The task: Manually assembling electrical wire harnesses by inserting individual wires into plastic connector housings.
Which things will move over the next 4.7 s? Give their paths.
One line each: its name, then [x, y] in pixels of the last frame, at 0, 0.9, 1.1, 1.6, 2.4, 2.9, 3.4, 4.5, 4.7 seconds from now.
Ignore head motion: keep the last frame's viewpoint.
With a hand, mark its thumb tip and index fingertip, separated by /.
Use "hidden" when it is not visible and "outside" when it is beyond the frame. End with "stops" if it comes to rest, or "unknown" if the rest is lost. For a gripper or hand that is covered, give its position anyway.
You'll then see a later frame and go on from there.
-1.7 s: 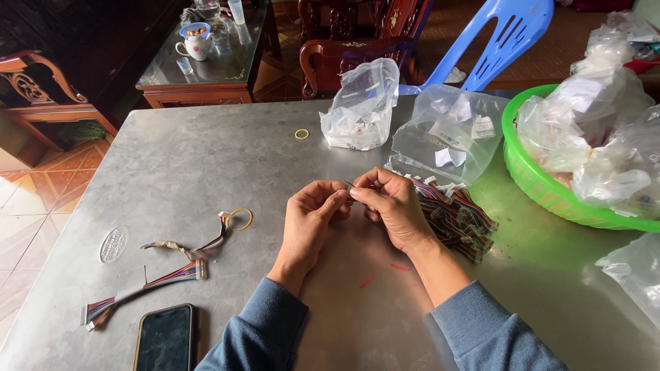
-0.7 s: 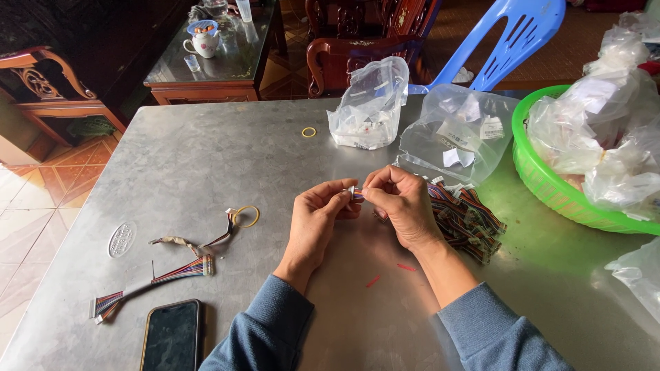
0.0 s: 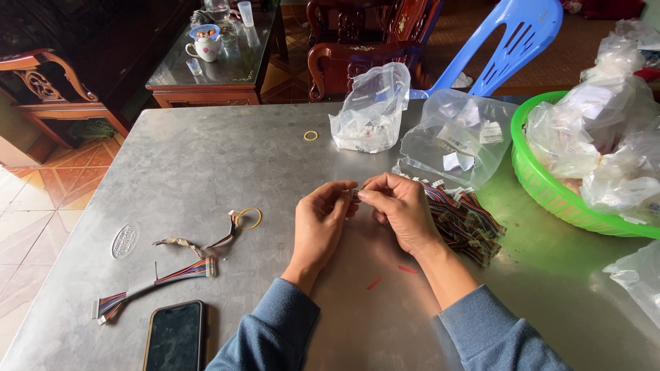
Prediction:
multicolored wire bundle: hidden [329, 219] [328, 217] [356, 177] [363, 182] [370, 188] [359, 177] [389, 171] [380, 172]
left hand: [347, 197]/[355, 186] [269, 180]/[295, 170] [269, 179]/[285, 168] [357, 194]/[355, 191] [357, 211]/[361, 211] [365, 216]/[367, 217] [356, 196]/[364, 202] [352, 209]/[353, 207] [347, 197]/[347, 193]
right hand: [360, 194]/[364, 196] [340, 221]/[335, 210] [340, 215]/[336, 213] [358, 189]/[357, 191] [352, 191]/[358, 194] [359, 189]/[364, 199] [356, 189]/[361, 190] [382, 177]/[382, 181] [373, 184]/[373, 185]

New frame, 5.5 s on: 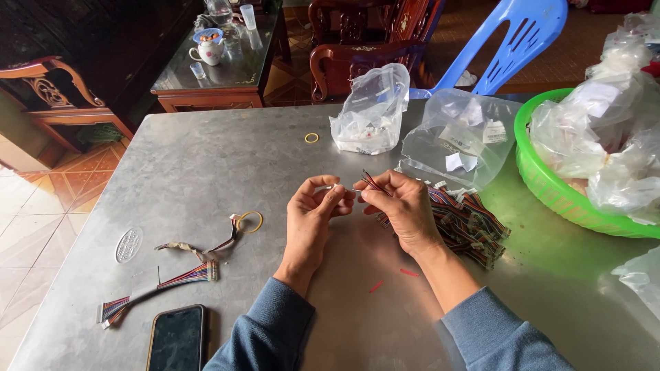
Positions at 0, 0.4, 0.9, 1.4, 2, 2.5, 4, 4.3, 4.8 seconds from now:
small white connector housing: [330, 188] [343, 187] [346, 189] [350, 190] [345, 192] [349, 193] stops
left hand: [342, 187]/[341, 181] [342, 191]/[345, 177] [342, 194]/[347, 177] [349, 197]/[351, 180] [348, 198]/[351, 187] [351, 191]/[353, 189] stops

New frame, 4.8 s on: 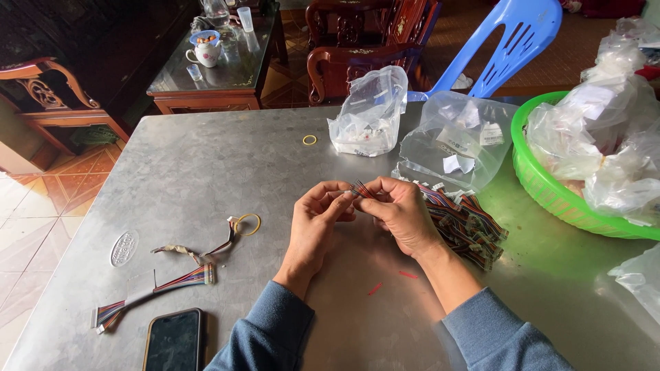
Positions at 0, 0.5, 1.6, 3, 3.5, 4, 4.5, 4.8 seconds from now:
right hand: [354, 201]/[357, 197] [360, 199]/[365, 195] [357, 199]/[361, 196] [362, 200]/[371, 200] [360, 200]/[368, 199] [357, 199]/[365, 197] stops

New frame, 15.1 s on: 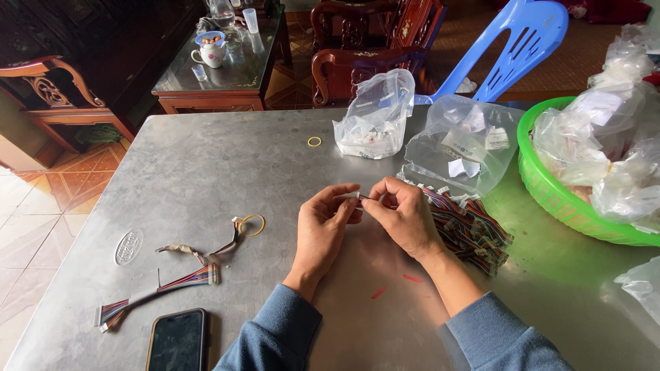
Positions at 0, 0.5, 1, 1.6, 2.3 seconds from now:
multicolored wire bundle: [364, 199] [362, 196] [413, 197] hidden hidden
small white connector housing: [357, 195] [355, 191] [397, 182] hidden hidden
pile of multicolored wire harnesses: [468, 229] [468, 229] [468, 229] [421, 224] [378, 230]
left hand: [355, 201]/[359, 186] [355, 194]/[359, 194] [361, 202]/[361, 199] [321, 204]/[326, 183] [346, 213]/[355, 201]
right hand: [368, 203]/[372, 207] [365, 199]/[369, 207] [403, 191]/[410, 199] [411, 233]/[427, 206] [314, 233]/[316, 228]

